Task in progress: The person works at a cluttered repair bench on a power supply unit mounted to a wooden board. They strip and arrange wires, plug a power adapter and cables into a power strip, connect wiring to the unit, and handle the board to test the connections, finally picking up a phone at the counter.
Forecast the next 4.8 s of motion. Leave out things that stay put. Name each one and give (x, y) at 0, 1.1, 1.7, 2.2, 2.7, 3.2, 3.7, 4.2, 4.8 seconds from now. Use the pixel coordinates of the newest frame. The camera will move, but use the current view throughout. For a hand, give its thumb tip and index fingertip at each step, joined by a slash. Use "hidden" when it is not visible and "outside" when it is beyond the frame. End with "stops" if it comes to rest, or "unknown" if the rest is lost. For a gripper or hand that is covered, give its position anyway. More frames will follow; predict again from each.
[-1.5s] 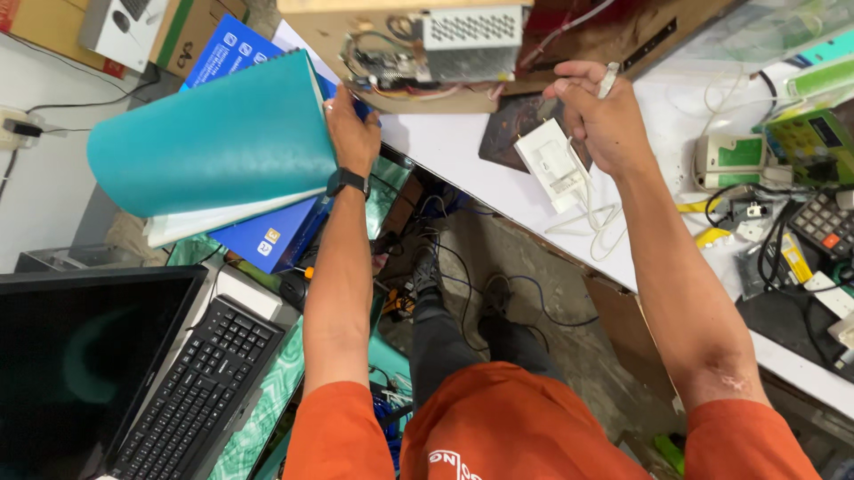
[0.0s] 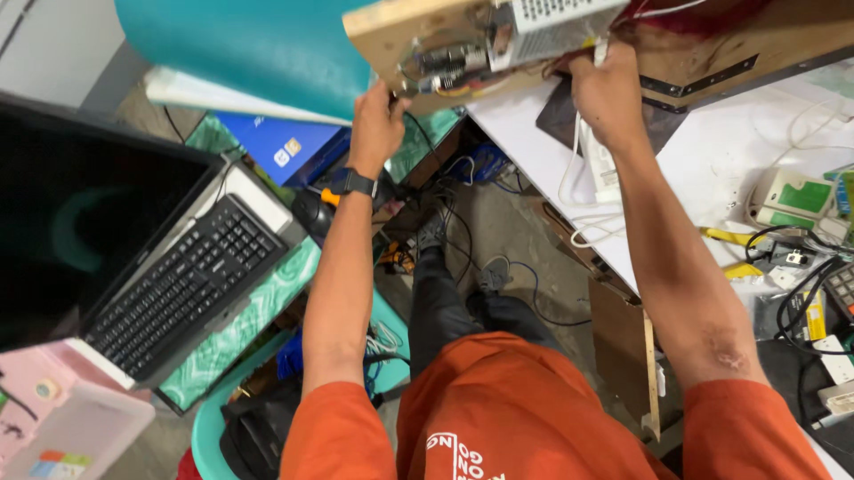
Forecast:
wooden board with power supply: (480, 47) hidden hidden hidden hidden hidden hidden (447, 34) (447, 34)
thick white network cable: hidden (377, 349) (377, 349) (380, 352) (382, 343) (348, 364) (374, 386) (532, 380) (678, 476)
thin white router cable: (584, 200) (615, 192) stops
left hand: (404, 98)/(400, 79) (442, 241)/(442, 229) (392, 311)/(392, 302) (370, 345)/(364, 335) (385, 339)/(380, 332) (345, 372)/(331, 364) (353, 395)/(345, 375) (518, 419)/(524, 375) (615, 432)/(630, 430)
right hand: (577, 60)/(564, 50) (648, 120)/(642, 117) (452, 259)/(449, 252) (380, 362)/(373, 359) (402, 352)/(399, 347) (385, 358)/(382, 348) (401, 393)/(386, 349) (574, 417)/(530, 358) outside

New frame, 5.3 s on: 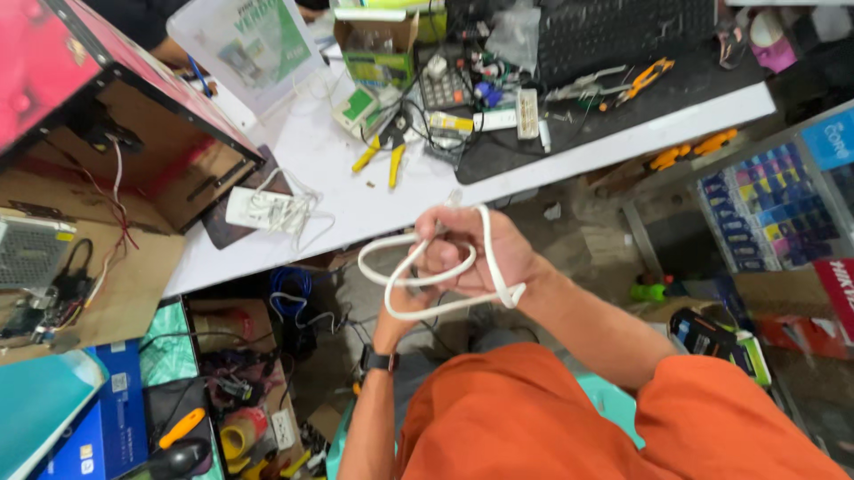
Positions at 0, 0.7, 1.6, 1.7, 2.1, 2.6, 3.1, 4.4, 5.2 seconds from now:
thick white network cable: (440, 269) (322, 248) (339, 219) (336, 223) (336, 203) (346, 235) (308, 243) (287, 251) (290, 247)
black power adapter with cord: hidden (278, 186) (334, 249) (334, 253) (349, 227) (367, 200) (337, 212) (307, 209) (314, 188)
left hand: (441, 286)/(422, 244) (292, 198)/(261, 163) (323, 274)/(330, 253) (322, 277)/(328, 256) (304, 287)/(306, 228) (205, 225)/(206, 194) (277, 176)/(286, 163) (277, 195)/(282, 195) (283, 189)/(283, 176)
right hand: (445, 209)/(430, 234) (354, 241)/(344, 226) (329, 238)/(342, 224) (327, 241)/(339, 230) (349, 210)/(358, 204) (377, 196)/(388, 192) (351, 209)/(352, 208) (311, 231)/(312, 225) (313, 216)/(320, 214)

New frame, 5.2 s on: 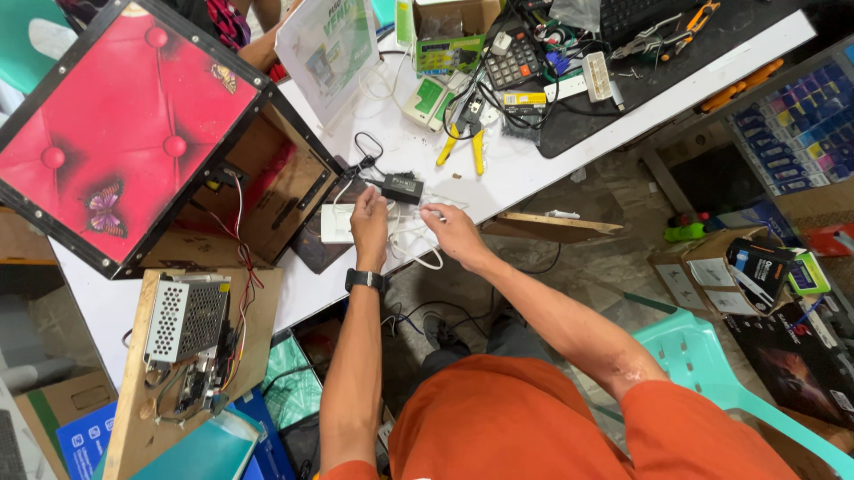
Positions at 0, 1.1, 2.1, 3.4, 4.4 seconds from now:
thick white network cable: (419, 247) (319, 259) (343, 369) (291, 361) (298, 344)
left hand: (383, 190)/(373, 178) (304, 318)/(305, 306) (264, 378)/(258, 369) (233, 390)/(228, 390) (245, 385)/(244, 396)
right hand: (423, 213)/(422, 210) (276, 238)/(262, 232) (269, 381)/(263, 373) (260, 283)/(239, 253) (284, 275)/(246, 258)

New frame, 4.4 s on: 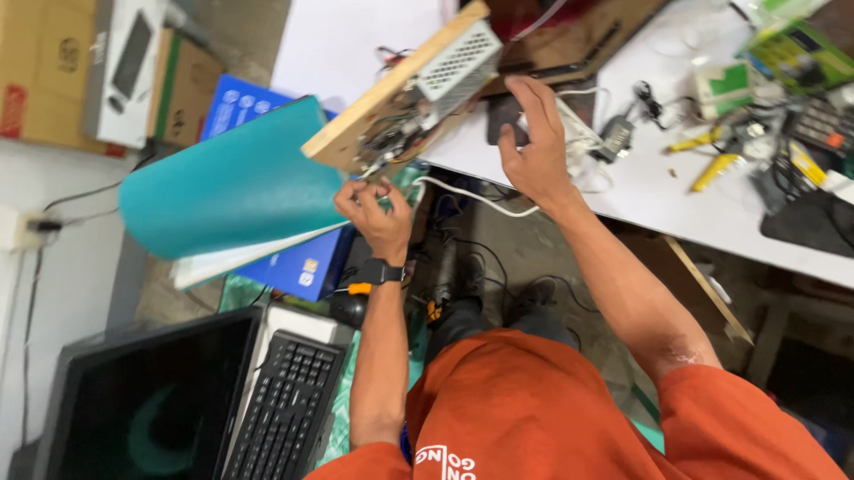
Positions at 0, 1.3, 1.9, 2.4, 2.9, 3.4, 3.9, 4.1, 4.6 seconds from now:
thick white network cable: (454, 191) (442, 197) (448, 199) (483, 204) (491, 195) (493, 189) (483, 195) stops
black power adapter with cord: (615, 137) (627, 139) (658, 161) (676, 204) (694, 194) (693, 207) (672, 208) (657, 202) (627, 190)
left hand: (388, 182)/(385, 191) (575, 214)/(579, 206) (617, 194)/(607, 190) (638, 225)/(641, 211) (644, 232)/(654, 214) (647, 231)/(654, 226) (641, 238)/(644, 220) (633, 246)/(631, 195) (574, 175)/(568, 147)
right hand: (515, 126)/(518, 84) (619, 133)/(608, 145) (647, 177)/(642, 168) (695, 185)/(667, 188) (740, 172)/(680, 177) (720, 191)/(680, 192) (675, 194)/(652, 196) (653, 199)/(642, 189) (624, 193)/(634, 181)

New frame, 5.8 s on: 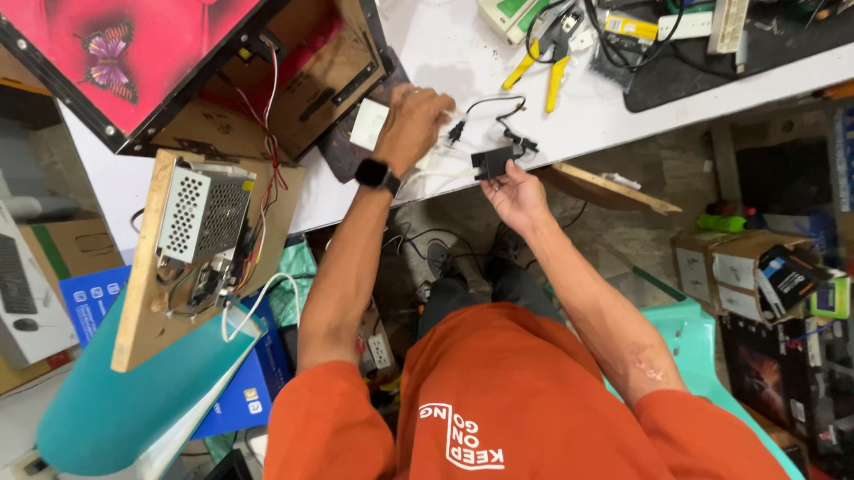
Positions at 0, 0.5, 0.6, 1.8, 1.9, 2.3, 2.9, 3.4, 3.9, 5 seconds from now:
black power adapter with cord: (492, 163) (481, 156) (484, 154) (491, 140) (494, 137) (477, 156) stops
thin white router cable: (434, 140) (446, 164) (451, 162) (458, 187) (458, 183) (439, 193) stops
left hand: (443, 112)/(452, 108) (444, 156)/(449, 158) (444, 155)/(447, 161) (458, 146)/(452, 133) (454, 151)/(449, 137) (421, 189)/(418, 178) (419, 277)/(418, 270) (459, 310)/(456, 304) (487, 301)/(484, 296) (517, 276)/(516, 273)
right hand: (506, 147)/(494, 149) (496, 139)/(488, 141) (498, 139)/(490, 137) (497, 133)/(501, 125) (498, 127)/(497, 123) (482, 156)/(476, 148) (499, 214)/(495, 207) (528, 247)/(521, 244) (554, 279)/(550, 276) (510, 274)/(506, 271)

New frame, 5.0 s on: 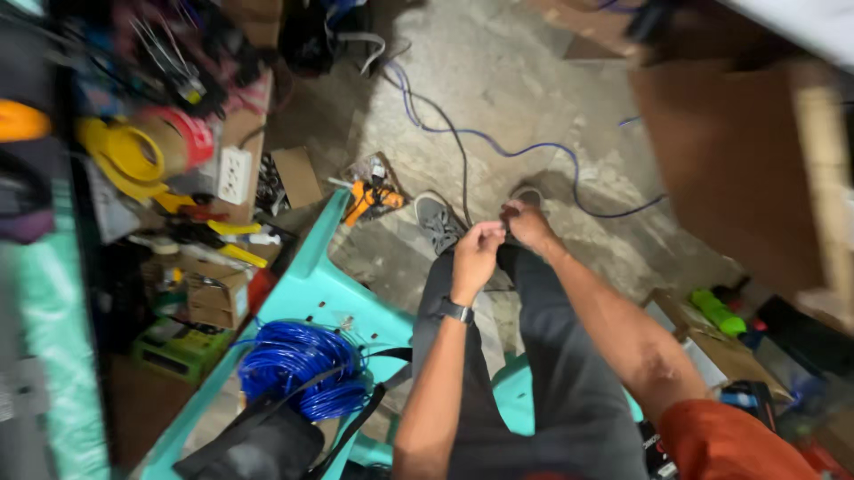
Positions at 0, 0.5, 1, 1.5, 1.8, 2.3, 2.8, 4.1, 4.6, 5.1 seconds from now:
single blue network cable: (514, 152) (496, 154) (497, 155) (478, 139) (460, 161) (435, 173) (514, 201) outside outside hidden
left hand: (502, 214)/(504, 208) (469, 190)/(468, 180) (481, 191)/(478, 181) (471, 158)/(459, 144) (497, 166)/(489, 149) (381, 89)/(406, 59) (312, 120)/(441, 27) unknown
right hand: (493, 202)/(490, 195) (478, 175)/(472, 153) (476, 175)/(473, 160) (459, 156)/(456, 145) (446, 148)/(435, 131) (455, 240)/(434, 217) (577, 30)/(517, 45) outside unknown

